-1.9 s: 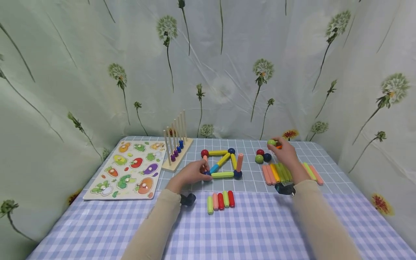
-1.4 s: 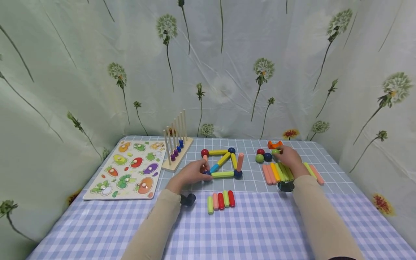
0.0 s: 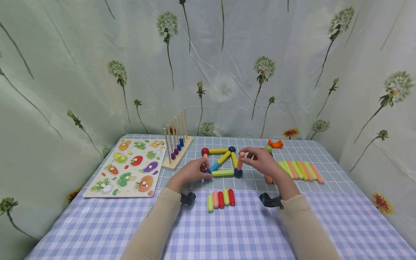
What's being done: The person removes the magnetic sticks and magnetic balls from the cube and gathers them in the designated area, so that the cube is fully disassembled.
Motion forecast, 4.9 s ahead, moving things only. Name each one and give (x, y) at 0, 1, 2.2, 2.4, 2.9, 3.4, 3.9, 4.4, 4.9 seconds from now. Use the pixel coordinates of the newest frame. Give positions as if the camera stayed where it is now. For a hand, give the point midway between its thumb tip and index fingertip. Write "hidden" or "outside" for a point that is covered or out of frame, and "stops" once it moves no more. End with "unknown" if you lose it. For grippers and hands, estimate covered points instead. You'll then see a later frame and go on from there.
long pink magnetic stick: (240, 161) (249, 167) (260, 169) stops
right hand: (240, 157) (253, 164) (239, 167) (233, 174) (232, 171) (231, 173) (231, 177) (233, 176) (234, 174)

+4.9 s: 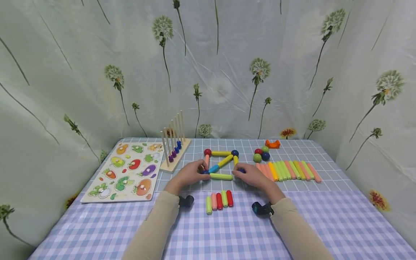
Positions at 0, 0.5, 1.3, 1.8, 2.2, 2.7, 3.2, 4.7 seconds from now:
dark blue magnetic ball: (241, 170) (248, 155) (275, 153) (272, 154) (274, 155) (278, 157) stops
long lime green magnetic stick: (221, 176) (221, 176) (221, 176) (221, 176) (221, 176) (221, 176) (220, 175) (252, 172)
right hand: (232, 175) (244, 155) (275, 152) (276, 152) (267, 147) (229, 170) (224, 178) (246, 167)

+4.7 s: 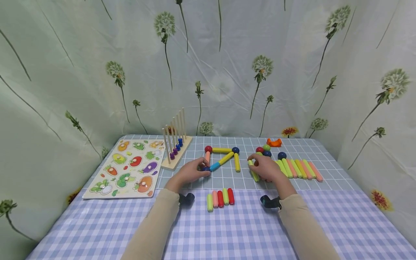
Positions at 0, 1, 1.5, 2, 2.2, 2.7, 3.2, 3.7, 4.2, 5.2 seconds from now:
long yellow magnetic stick: (237, 162) (236, 162) (241, 159) (242, 161) (242, 162) (250, 167) (251, 169) hidden hidden hidden
right hand: (247, 165) (232, 172) (237, 164) (239, 164) (240, 166) (242, 174) (243, 171) (224, 166) (220, 167) (230, 156)

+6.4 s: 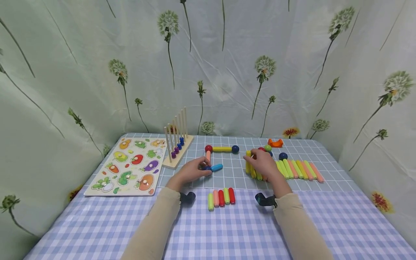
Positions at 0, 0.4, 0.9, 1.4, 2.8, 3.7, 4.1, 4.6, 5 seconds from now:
short blue magnetic stick: (217, 167) (217, 167) (217, 167) (217, 167) (220, 174) (242, 192) (237, 196) stops
dark blue magnetic ball: (235, 149) (235, 149) (235, 149) (235, 149) (235, 149) (235, 149) (235, 149) (239, 152) (239, 159)
dark blue magnetic ball: (208, 168) (208, 168) (208, 168) (208, 169) (208, 169) (208, 168) (208, 169) (206, 169) (197, 165)
left hand: (210, 171) (210, 171) (210, 171) (210, 171) (210, 171) (210, 171) (210, 171) (207, 172) (199, 170)
right hand: (245, 157) (247, 161) (245, 164) (225, 167) (215, 176) (236, 189) (233, 192) (235, 175) (238, 161)

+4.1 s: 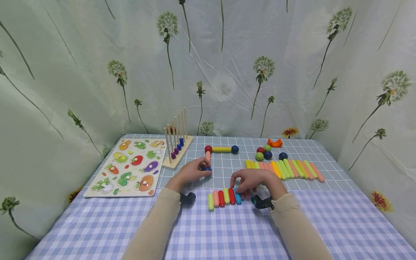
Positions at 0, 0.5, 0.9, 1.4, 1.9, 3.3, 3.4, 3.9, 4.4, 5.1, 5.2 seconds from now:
dark blue magnetic ball: (235, 149) (238, 153) (238, 159) (233, 171) (233, 168) (249, 151) (249, 152) (252, 152) stops
long yellow magnetic stick: (222, 149) (225, 152) (224, 155) (223, 161) (223, 159) (225, 161) (225, 161) (225, 161) (224, 160) (227, 162) (227, 163)
red magnetic ball: (208, 149) (211, 150) (211, 151) (215, 152) (216, 150) (216, 151) (216, 151) (216, 151) (216, 151) (219, 153) (219, 153)
dark blue magnetic ball: (207, 169) (206, 170) (196, 166) stops
left hand: (209, 171) (207, 172) (199, 171) (199, 169) (202, 169) stops
right hand: (232, 192) (234, 175) (237, 161) (229, 172) (226, 171) (246, 153) (247, 153) (242, 151) (223, 164) (225, 166) (226, 166)

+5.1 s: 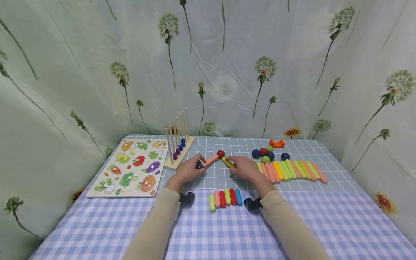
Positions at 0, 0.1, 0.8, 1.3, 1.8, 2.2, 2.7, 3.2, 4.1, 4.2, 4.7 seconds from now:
long yellow magnetic stick: (228, 162) (229, 164) (243, 170) (248, 173) (256, 175) stops
red magnetic ball: (220, 154) (220, 154) (220, 154) (222, 155) (224, 157) (230, 165) (235, 171) (237, 167) (264, 158) (264, 158) (264, 154)
long pink magnetic stick: (211, 160) (211, 160) (211, 161) (211, 161) (213, 162) (216, 166) (220, 170) stops
right hand: (227, 166) (227, 167) (234, 177) (241, 176) (248, 177) (243, 171) (230, 174) (231, 170) (261, 158) (262, 158) (260, 155)

